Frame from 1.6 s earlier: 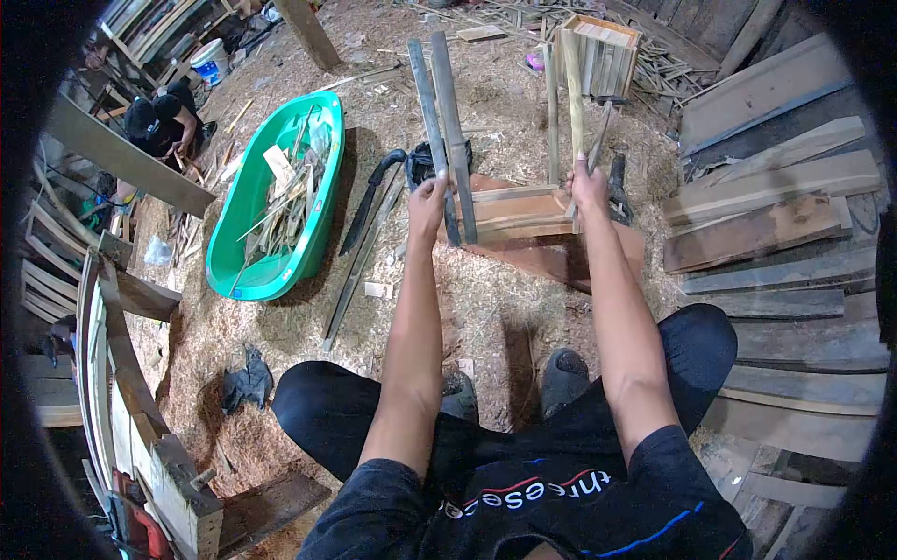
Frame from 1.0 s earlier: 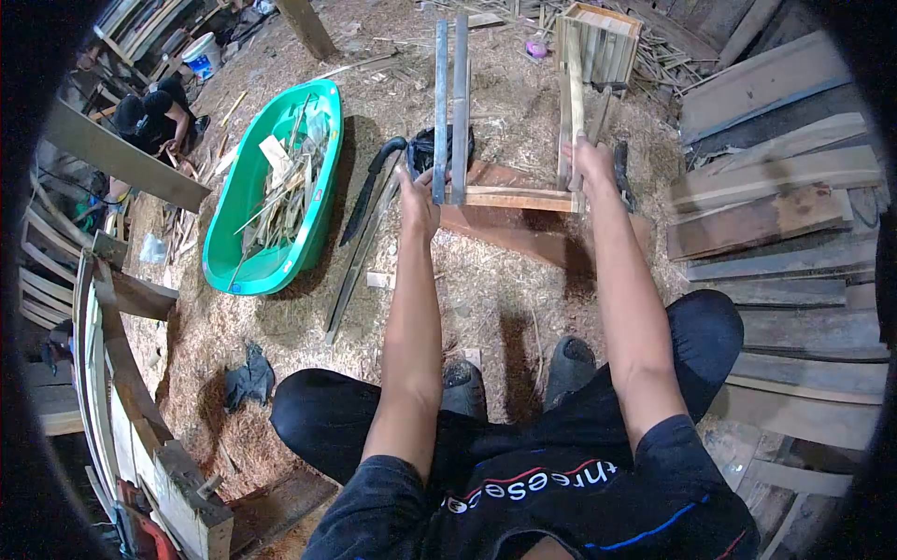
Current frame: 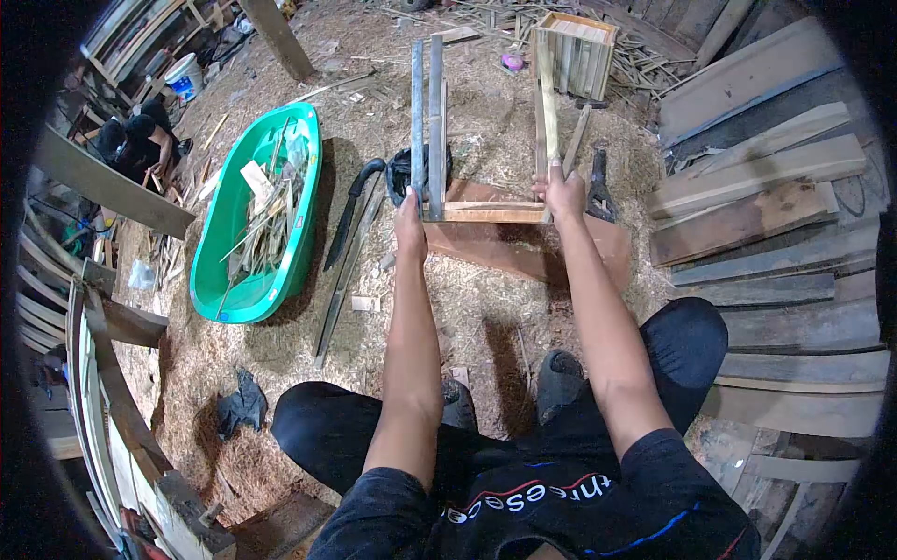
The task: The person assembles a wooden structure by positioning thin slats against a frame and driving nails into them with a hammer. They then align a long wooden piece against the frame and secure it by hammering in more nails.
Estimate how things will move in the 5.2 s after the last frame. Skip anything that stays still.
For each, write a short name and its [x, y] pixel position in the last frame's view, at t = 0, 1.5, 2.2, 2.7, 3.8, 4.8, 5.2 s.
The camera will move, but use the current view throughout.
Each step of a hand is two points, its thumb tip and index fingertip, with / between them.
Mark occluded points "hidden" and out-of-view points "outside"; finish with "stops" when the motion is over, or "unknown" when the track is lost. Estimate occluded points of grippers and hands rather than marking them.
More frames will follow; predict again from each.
wooden frame with upright slats: [488, 210] [488, 216] [510, 195] [516, 172] [507, 138] stops
wooden-handled hammer: [576, 140] [577, 143] [596, 159] [593, 147] [516, 182] [490, 210] [497, 208]
long grey wooden slat: [345, 277] [345, 277] [345, 277] [345, 277] [345, 277] [351, 284] [396, 178]
left hand: [405, 189]/[426, 192] [425, 203]/[429, 206] [461, 171]/[456, 178] [471, 132]/[448, 145] [427, 223]/[418, 217] [360, 292]/[350, 293] [381, 190]/[395, 195]
right hand: [555, 160]/[548, 170] [553, 164]/[546, 178] [574, 168]/[568, 179] [575, 157]/[580, 163] [524, 222]/[534, 210] [493, 239]/[500, 227] [425, 160]/[431, 164]

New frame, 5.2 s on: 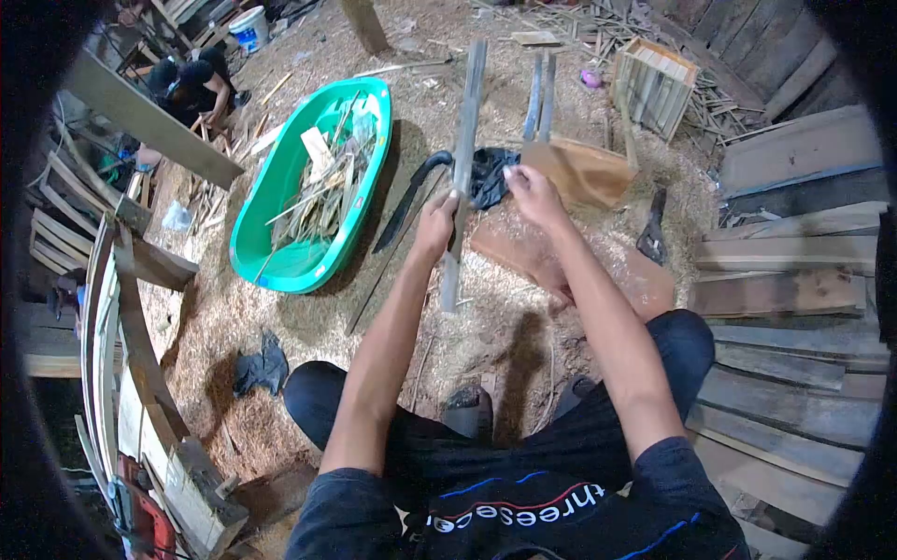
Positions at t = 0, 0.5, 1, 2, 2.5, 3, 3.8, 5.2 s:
long grey wooden slat: [461, 175] [526, 175] [533, 155] [552, 185] [515, 164] [532, 156] [533, 161] [415, 207]
left hand: [456, 195]/[468, 201] [529, 197]/[540, 199] [543, 134]/[544, 136] [568, 177]/[566, 167] [539, 156]/[536, 154] [546, 183]/[547, 180] [546, 190]/[544, 187] [411, 236]/[404, 233]
right hand: [506, 175]/[509, 178] [546, 164]/[544, 163] [562, 183]/[557, 172] [606, 149]/[604, 135] [594, 168]/[593, 161] [597, 258]/[597, 255] [597, 239]/[601, 239] [522, 292]/[530, 249]

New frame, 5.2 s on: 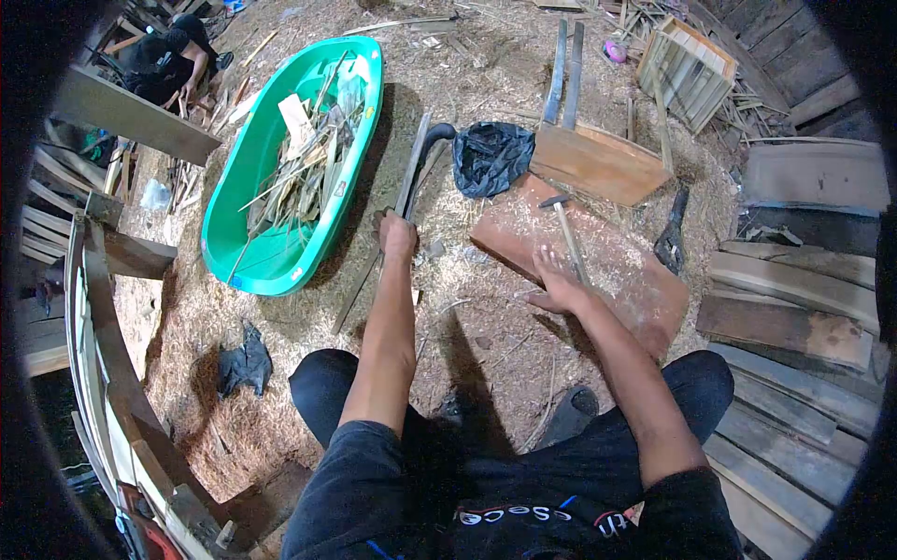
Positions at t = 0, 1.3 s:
long grey wooden slat: [408, 182] [509, 149]
black machete with curved handle: [415, 174] [527, 148]
left hand: [402, 224]/[395, 219] [492, 221]/[483, 210]
right hand: [528, 299]/[539, 249] [623, 140]/[613, 81]

